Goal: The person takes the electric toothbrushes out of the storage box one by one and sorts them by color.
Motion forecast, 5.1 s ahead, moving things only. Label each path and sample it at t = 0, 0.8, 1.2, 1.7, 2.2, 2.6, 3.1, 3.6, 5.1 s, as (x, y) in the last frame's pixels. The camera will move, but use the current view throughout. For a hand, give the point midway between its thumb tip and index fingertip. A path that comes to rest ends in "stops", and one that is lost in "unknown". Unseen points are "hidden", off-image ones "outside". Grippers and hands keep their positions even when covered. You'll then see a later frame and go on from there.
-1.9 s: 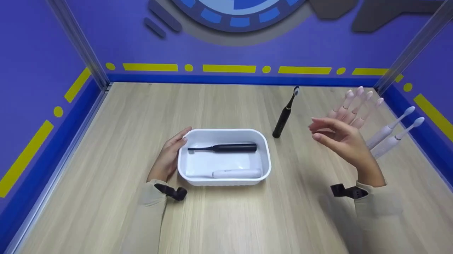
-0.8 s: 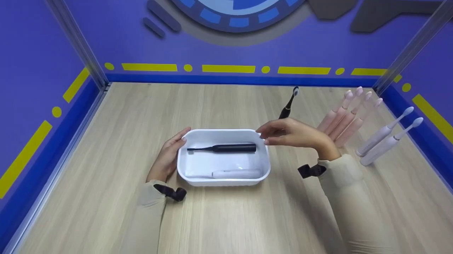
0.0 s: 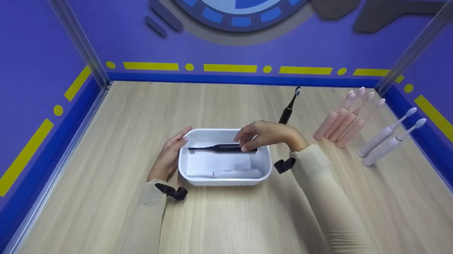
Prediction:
right hand: (242, 149) (226, 161) (225, 168) (226, 173) (226, 176) (229, 177) (230, 179) (230, 179) (228, 172)

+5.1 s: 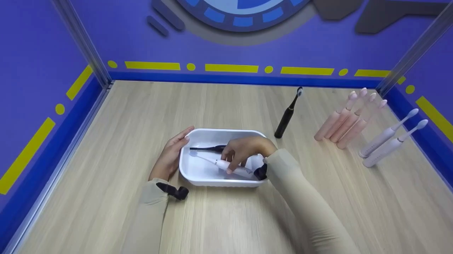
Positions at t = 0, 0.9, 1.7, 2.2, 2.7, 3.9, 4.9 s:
white electric toothbrush: (226, 166) (226, 156) (237, 144) (245, 139) (254, 133) (297, 128) (330, 132)
right hand: (229, 172) (228, 164) (236, 149) (242, 143) (254, 138) (298, 134) (330, 135)

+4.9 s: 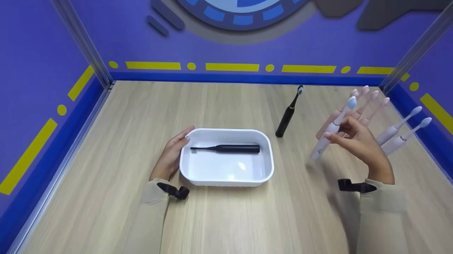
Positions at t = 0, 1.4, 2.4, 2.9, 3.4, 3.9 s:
white electric toothbrush: (331, 131) (368, 145) (391, 154) (397, 156) (402, 157) (401, 153)
right hand: (332, 134) (369, 147) (389, 156) (395, 159) (398, 159) (398, 157)

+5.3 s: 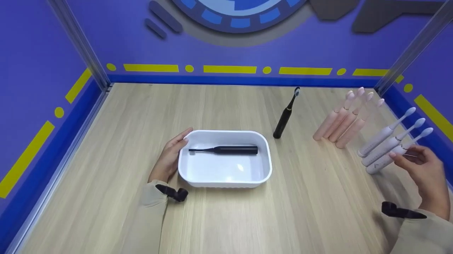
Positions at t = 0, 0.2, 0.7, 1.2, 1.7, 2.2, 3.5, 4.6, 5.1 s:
right hand: (395, 152) (401, 153) (417, 149) (422, 149) (404, 144) (370, 139) (288, 129) (237, 141) (228, 145)

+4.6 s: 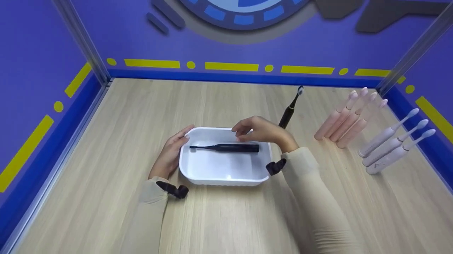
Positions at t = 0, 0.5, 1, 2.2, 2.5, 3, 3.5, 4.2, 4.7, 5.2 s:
black electric toothbrush: (227, 147) (227, 147) (227, 147) (227, 149) (227, 149) (227, 148) (227, 147) (228, 146) (228, 143) (232, 138)
right hand: (238, 139) (230, 143) (230, 149) (239, 153) (238, 153) (236, 153) (233, 152) (235, 152) (234, 149) (238, 144)

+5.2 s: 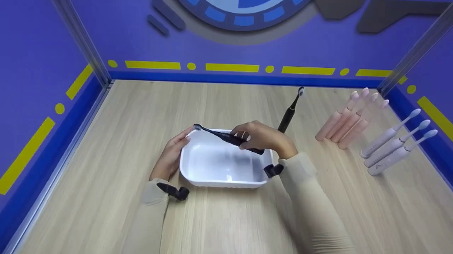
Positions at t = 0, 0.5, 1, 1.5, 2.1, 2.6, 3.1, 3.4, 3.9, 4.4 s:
black electric toothbrush: (232, 139) (239, 131) (252, 120) (270, 116) (293, 114) (301, 115) (303, 117) (301, 118) stops
right hand: (239, 146) (244, 138) (256, 127) (274, 125) (293, 123) (300, 125) (301, 127) (299, 127) stops

